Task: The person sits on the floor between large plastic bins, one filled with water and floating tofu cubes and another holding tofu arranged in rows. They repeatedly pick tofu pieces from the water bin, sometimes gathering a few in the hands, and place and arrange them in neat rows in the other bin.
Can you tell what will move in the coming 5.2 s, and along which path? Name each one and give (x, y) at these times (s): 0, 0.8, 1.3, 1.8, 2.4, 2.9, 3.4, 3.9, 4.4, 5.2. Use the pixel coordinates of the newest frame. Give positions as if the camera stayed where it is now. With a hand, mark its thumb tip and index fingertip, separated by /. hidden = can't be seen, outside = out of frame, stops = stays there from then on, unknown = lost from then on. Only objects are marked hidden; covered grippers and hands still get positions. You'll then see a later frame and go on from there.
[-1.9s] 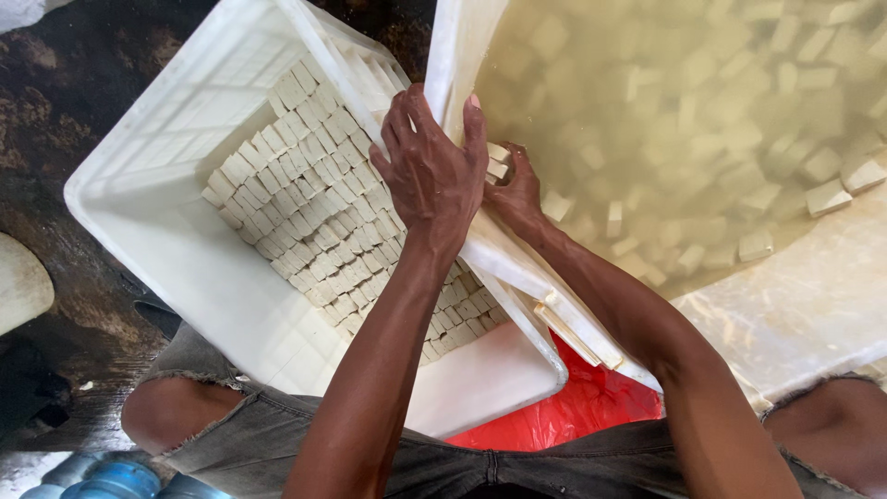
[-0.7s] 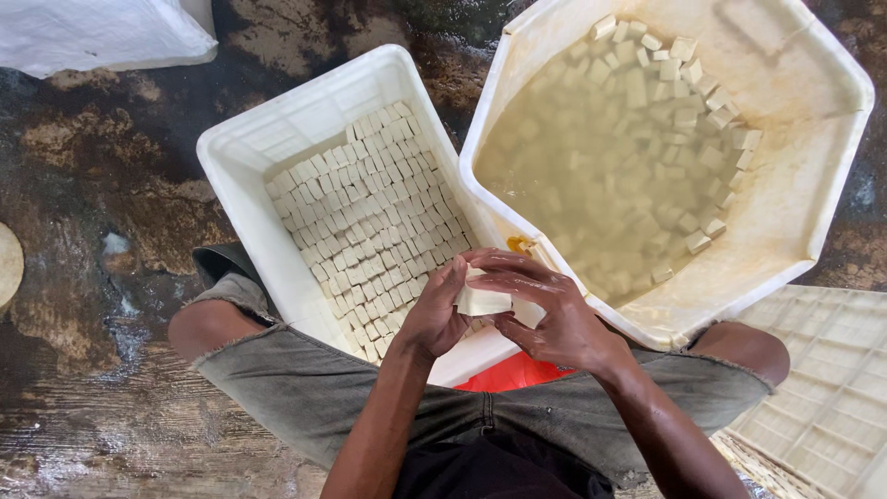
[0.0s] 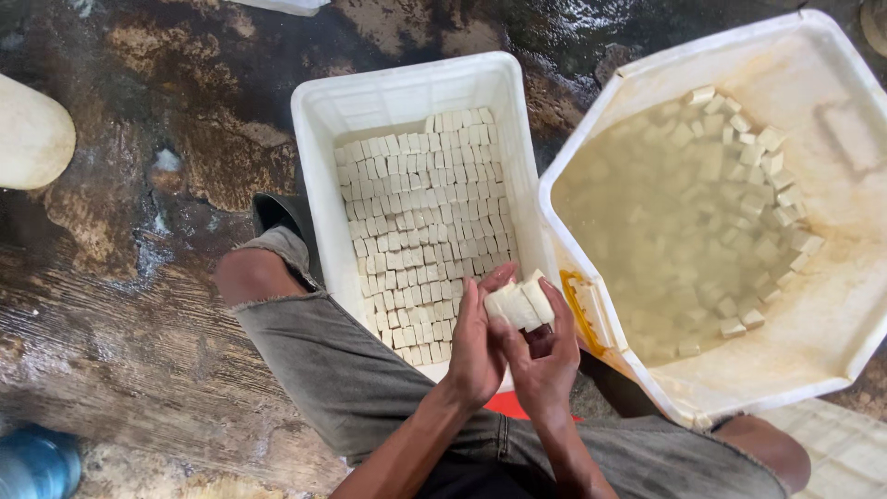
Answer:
bunch of white tofu pieces: (520, 304) (455, 149) (400, 126) (406, 132) (403, 134) hidden hidden hidden hidden hidden
left hand: (466, 283)/(513, 272) (423, 131)/(412, 128) (420, 152)/(414, 144) (422, 162)/(412, 149) (413, 159)/(404, 144) (406, 139)/(390, 145) (416, 147)/(397, 142) (562, 197)/(556, 144) stops
right hand: (504, 325)/(543, 281) (448, 159)/(454, 134) (412, 137)/(387, 124) (410, 150)/(396, 126) (412, 153)/(392, 132) (471, 147)/(458, 120) (570, 308)/(579, 287) (554, 278)/(557, 264) (566, 269)/(566, 274) (551, 268)/(570, 242)

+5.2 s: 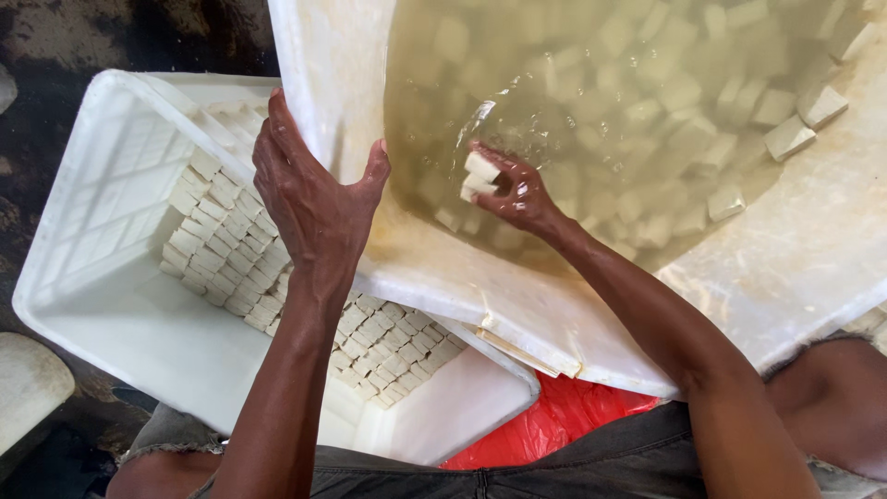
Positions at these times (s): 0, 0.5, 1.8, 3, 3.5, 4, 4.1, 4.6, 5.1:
bunch of white tofu pieces: (480, 176) (452, 199) (379, 470) outside (291, 370) (148, 192) (144, 189) (161, 198) (172, 195)
left hand: (379, 152)/(274, 91) (386, 150)/(277, 90) (321, 390)/(400, 355) outside/(370, 494) (198, 243)/(210, 236) (165, 189)/(162, 193) (179, 193)/(169, 197) (203, 206)/(175, 205) (196, 212)/(171, 212)
right hand: (472, 196)/(475, 143) (447, 222)/(439, 169) outside outside (297, 431)/(277, 296) (186, 218)/(122, 188) (188, 201)/(135, 197) (198, 200)/(149, 205) (198, 217)/(173, 203)

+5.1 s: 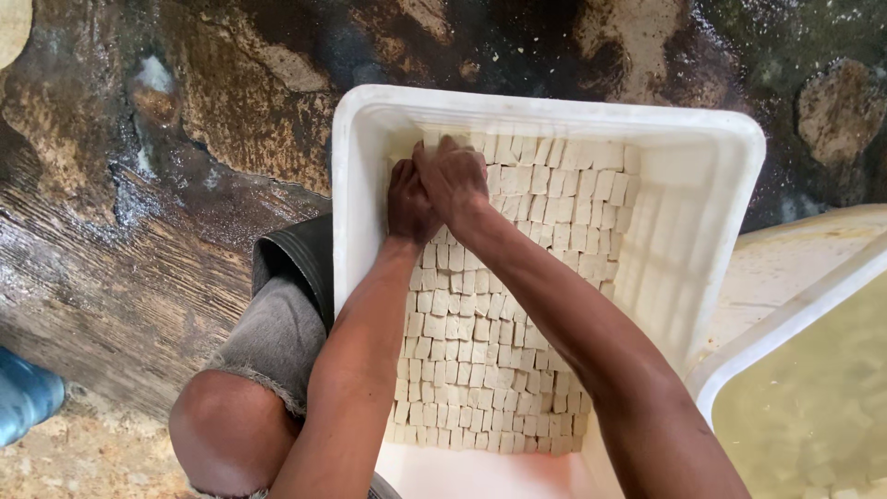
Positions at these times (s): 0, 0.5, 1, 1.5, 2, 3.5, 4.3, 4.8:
bunch of white tofu pieces: hidden hidden hidden hidden outside outside (550, 452) (576, 404)
left hand: (454, 184)/(440, 163) (462, 179)/(433, 161) (484, 184)/(440, 137) (459, 185)/(428, 163) outside/(621, 474) outside (438, 121)/(432, 133) (461, 141)/(433, 134)
right hand: (433, 178)/(427, 144) (507, 216)/(471, 169) (644, 411)/(662, 381) (613, 411)/(643, 385) outside outside (558, 459)/(547, 416) (588, 416)/(578, 377)

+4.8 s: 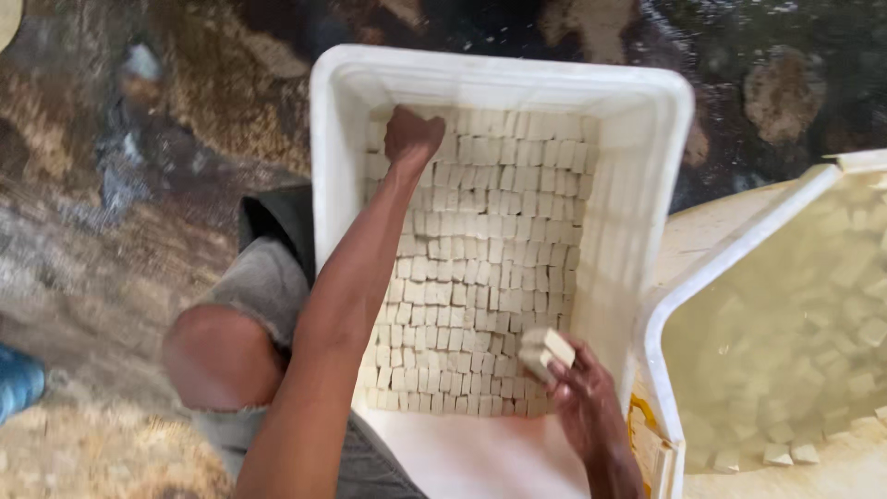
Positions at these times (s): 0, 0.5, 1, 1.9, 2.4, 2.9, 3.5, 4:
bunch of white tofu pieces: (546, 353) (417, 136) (380, 113) (387, 112) hidden hidden hidden hidden
left hand: (441, 121)/(415, 116) (417, 147)/(390, 111) (422, 160)/(390, 124) (426, 172)/(387, 120) (425, 173)/(395, 136) (437, 166)/(386, 125) outside/(579, 429) outside/(554, 461)
right hand: (555, 360)/(548, 332) (412, 155)/(402, 124) (390, 133)/(370, 111) (396, 146)/(372, 119) (364, 141)/(373, 119) (692, 449)/(689, 438) (599, 485)/(629, 459) (566, 491)/(597, 465)

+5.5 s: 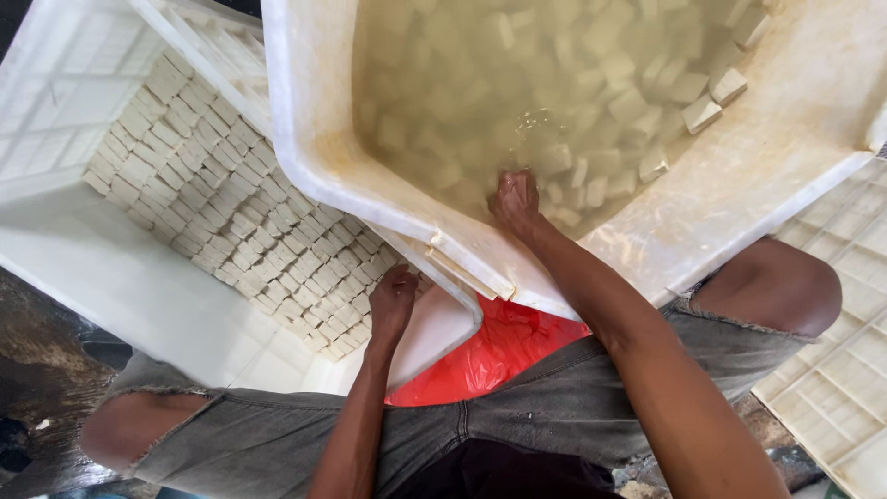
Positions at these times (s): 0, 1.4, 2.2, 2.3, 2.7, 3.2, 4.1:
bunch of white tofu pieces: hidden (425, 125) (385, 104) (389, 105) (366, 249) (417, 262) (425, 268)
left hand: (410, 277)/(405, 265) (271, 109)/(233, 103) (307, 72)/(255, 74) (316, 68)/(258, 70) (276, 200)/(280, 183) (439, 265)/(430, 251) (450, 280)/(434, 268)
right hand: (491, 190)/(501, 186) (421, 136)/(434, 114) (369, 116)/(384, 91) (390, 110)/(397, 79) (412, 268)/(380, 192) (458, 270)/(432, 261) (554, 149)/(553, 141)

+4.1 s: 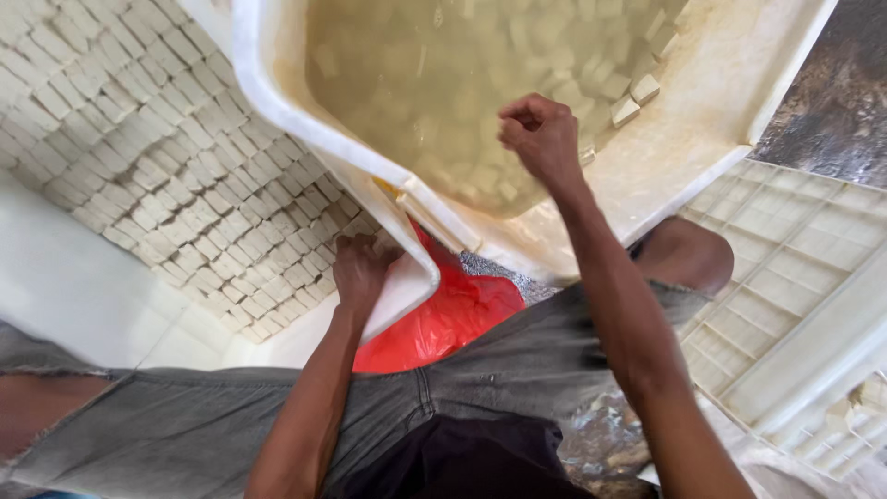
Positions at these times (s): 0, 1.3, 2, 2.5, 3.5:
bunch of white tofu pieces: hidden hidden (475, 166) (439, 168) (443, 161)
left hand: (392, 254)/(376, 242) (375, 246)/(357, 236) (368, 260)/(356, 253) (365, 259)/(349, 252) (270, 251)/(274, 238)
right hand: (504, 128)/(502, 121) (473, 181)/(458, 156) (466, 166)/(478, 153) (427, 176)/(438, 146) (465, 186)/(445, 120)

